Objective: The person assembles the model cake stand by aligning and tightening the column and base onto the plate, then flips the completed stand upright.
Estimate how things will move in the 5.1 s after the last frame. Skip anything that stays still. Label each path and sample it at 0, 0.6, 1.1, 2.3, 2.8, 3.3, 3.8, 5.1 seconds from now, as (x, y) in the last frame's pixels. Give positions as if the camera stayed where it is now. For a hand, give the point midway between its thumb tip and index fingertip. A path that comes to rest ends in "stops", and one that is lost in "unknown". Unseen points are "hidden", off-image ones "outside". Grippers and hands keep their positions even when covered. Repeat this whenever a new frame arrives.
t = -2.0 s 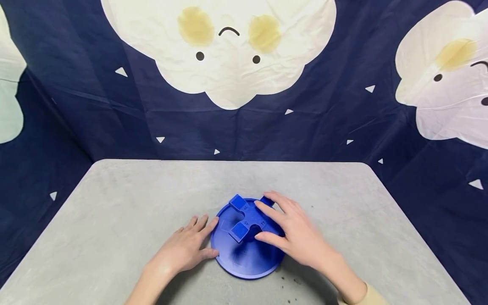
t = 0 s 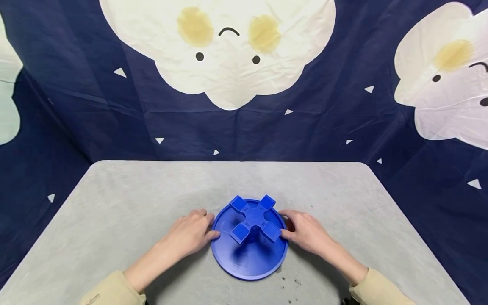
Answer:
blue model cake stand: (250, 236) (251, 235) (251, 235) (252, 222) (252, 212) (253, 203) (253, 197) (256, 192)
left hand: (207, 233) (204, 231) (206, 230) (205, 216) (210, 205) (213, 192) (212, 185) (213, 179)
right hand: (273, 223) (275, 222) (275, 222) (276, 208) (277, 198) (278, 189) (278, 182) (284, 179)

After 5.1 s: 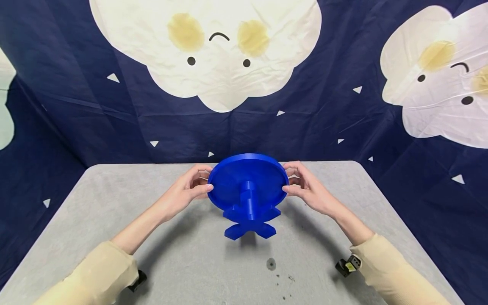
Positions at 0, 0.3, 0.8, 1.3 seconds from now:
left hand: (207, 180) (207, 180) (207, 184) (206, 191)
right hand: (276, 179) (276, 181) (277, 184) (276, 190)

